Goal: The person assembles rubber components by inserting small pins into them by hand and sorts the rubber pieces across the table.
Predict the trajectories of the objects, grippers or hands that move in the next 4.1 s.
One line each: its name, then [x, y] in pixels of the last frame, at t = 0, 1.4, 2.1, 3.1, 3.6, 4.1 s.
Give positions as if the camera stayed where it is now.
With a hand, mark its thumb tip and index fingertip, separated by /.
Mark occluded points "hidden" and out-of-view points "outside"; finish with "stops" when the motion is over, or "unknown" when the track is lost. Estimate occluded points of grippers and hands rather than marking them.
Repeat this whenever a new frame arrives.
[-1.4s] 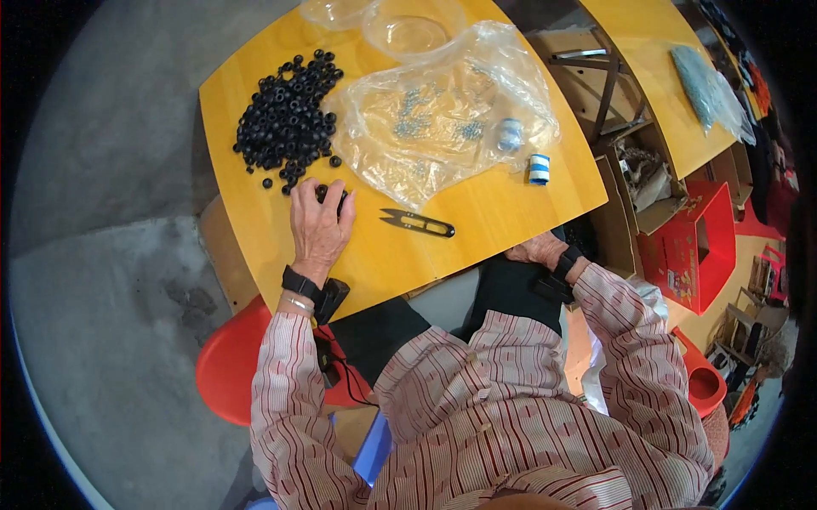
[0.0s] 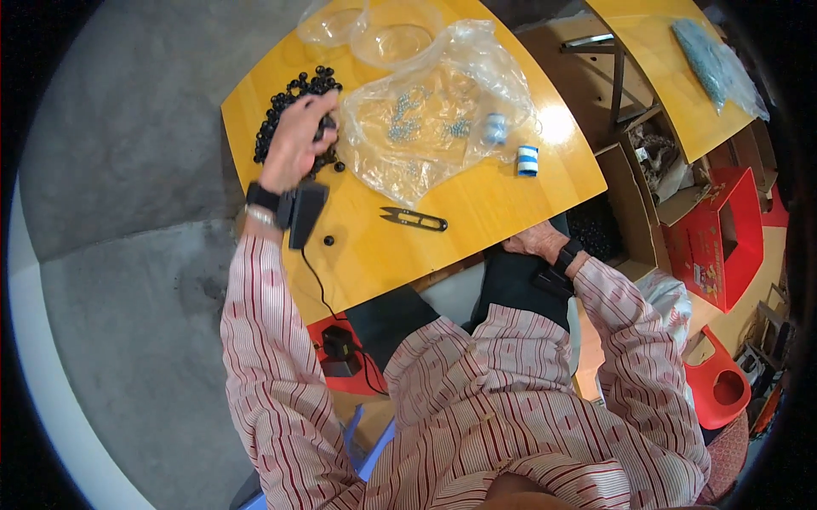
first handful of black rubber pieces: [324, 125] hidden [411, 43] hidden hidden hidden
second handful of black rubber pieces: hidden hidden hidden [314, 185] [321, 183] [259, 217]
single black rubber piece: [329, 240] [329, 240] [281, 204] hidden hidden hidden
left hand: [335, 96]/[332, 110] [289, 207]/[294, 207] [290, 202]/[281, 189] [326, 183]/[312, 174] [328, 189]/[317, 187] [251, 203]/[266, 198]
right hand: [502, 234]/[490, 212] [545, 198]/[531, 193] [523, 224]/[516, 209] [523, 225]/[518, 210] [519, 227]/[511, 210] [513, 227]/[504, 211]

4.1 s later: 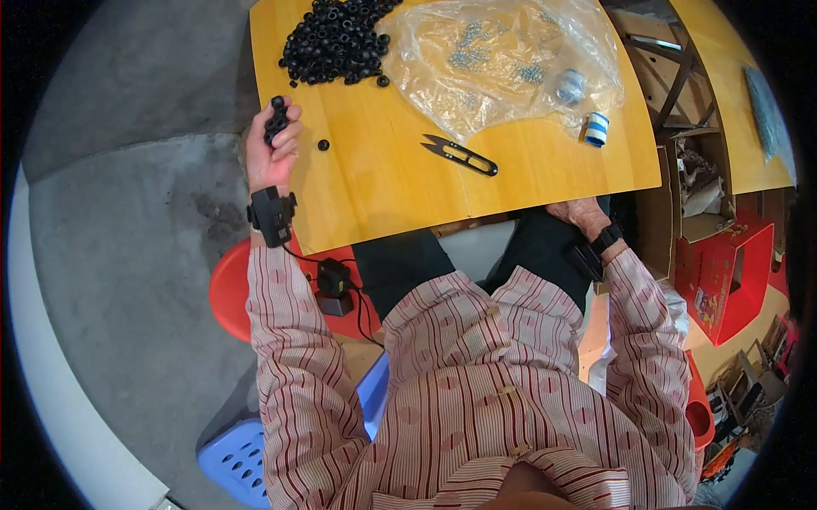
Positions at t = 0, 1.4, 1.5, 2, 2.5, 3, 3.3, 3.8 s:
second handful of black rubber pieces: [276, 120] outside outside hidden hidden hidden hidden hidden
small cluster of black rubber pieces: hidden hidden hidden [366, 70] [374, 71] [377, 108] stops
left hand: [269, 104]/[289, 101] outside outside [329, 89]/[331, 71] [394, 89]/[389, 61] [389, 130]/[374, 92] [382, 137]/[351, 94] [399, 133]/[387, 84]

